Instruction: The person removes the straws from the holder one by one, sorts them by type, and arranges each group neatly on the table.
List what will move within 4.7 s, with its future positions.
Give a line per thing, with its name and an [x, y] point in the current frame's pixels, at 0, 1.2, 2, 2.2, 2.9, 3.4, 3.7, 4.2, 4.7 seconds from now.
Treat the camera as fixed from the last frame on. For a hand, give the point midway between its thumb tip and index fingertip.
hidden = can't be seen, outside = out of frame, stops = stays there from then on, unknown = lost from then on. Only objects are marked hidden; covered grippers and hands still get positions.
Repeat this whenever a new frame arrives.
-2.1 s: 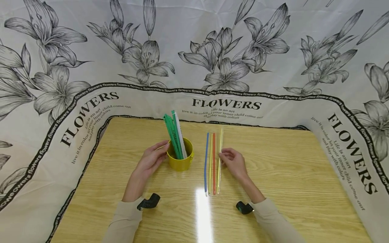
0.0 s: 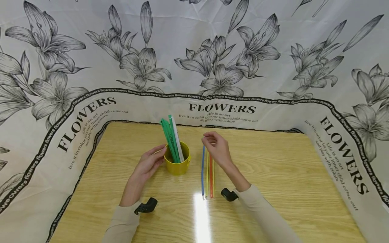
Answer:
white wrapped straw: [178, 139] [178, 139] [182, 138] [186, 136] [207, 130] [218, 138] [224, 145] [233, 154] [236, 162]
right hand: [209, 137] [185, 136] [188, 135] [193, 132] [217, 122] [229, 129] [234, 135] [241, 143] [244, 150]

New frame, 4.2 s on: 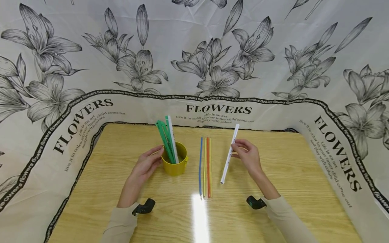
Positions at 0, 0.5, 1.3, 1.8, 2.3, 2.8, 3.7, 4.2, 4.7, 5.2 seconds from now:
white wrapped straw: [230, 154] [233, 162] [232, 167] [232, 168] [231, 163] stops
right hand: [238, 143] [241, 150] [238, 156] [237, 157] [236, 150] [229, 142] [210, 132] [198, 131] [186, 134] [180, 136]

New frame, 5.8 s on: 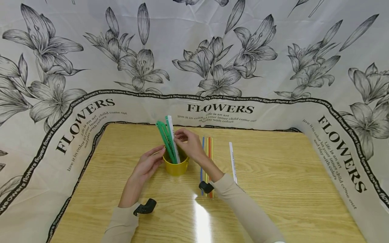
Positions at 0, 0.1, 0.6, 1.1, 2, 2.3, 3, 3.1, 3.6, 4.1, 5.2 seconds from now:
white wrapped straw: [174, 139] [175, 139] [185, 133] [198, 126] [221, 136] [227, 142] [237, 156] [238, 158] [239, 166] [237, 168] [234, 169]
right hand: [181, 136] [182, 136] [193, 129] [208, 119] [230, 127] [236, 132] [244, 145] [245, 147] [246, 154] [242, 156] [240, 150]

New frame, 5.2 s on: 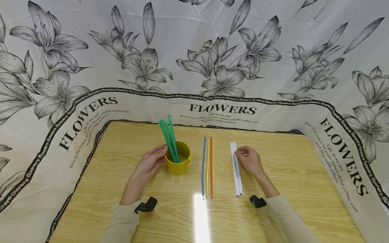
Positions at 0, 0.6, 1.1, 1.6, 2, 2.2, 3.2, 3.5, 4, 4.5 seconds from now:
green wrapped straw: [174, 138] [174, 138] [174, 138] [174, 138] [174, 138] [174, 138] [175, 138] [183, 136] [192, 131] [202, 126]
right hand: [242, 151] [231, 139] [218, 133] [202, 131] [189, 133] [185, 133] [182, 135] [189, 131] [199, 123] [212, 115]

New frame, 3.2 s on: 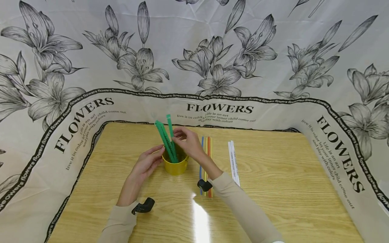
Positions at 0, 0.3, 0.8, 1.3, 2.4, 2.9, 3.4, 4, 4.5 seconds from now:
green wrapped straw: [173, 138] [180, 136] [188, 130] [199, 125] [223, 142] [235, 152] [243, 162] [242, 168] [240, 168]
right hand: [179, 135] [186, 131] [196, 123] [209, 114] [234, 131] [244, 140] [251, 149] [248, 154] [244, 155]

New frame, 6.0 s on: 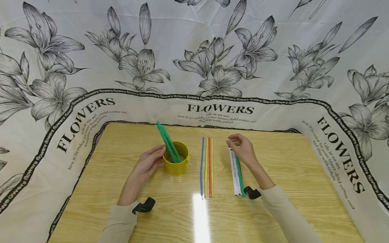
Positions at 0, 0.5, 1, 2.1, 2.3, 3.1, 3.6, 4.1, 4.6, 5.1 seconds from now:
green wrapped straw: [171, 143] [171, 143] [171, 143] [171, 143] [171, 143] [179, 140] [190, 133] [199, 131] [210, 135] [223, 143]
right hand: [234, 140] [220, 132] [208, 130] [181, 135] [177, 136] [182, 135] [196, 126] [210, 118] [220, 122] [231, 129]

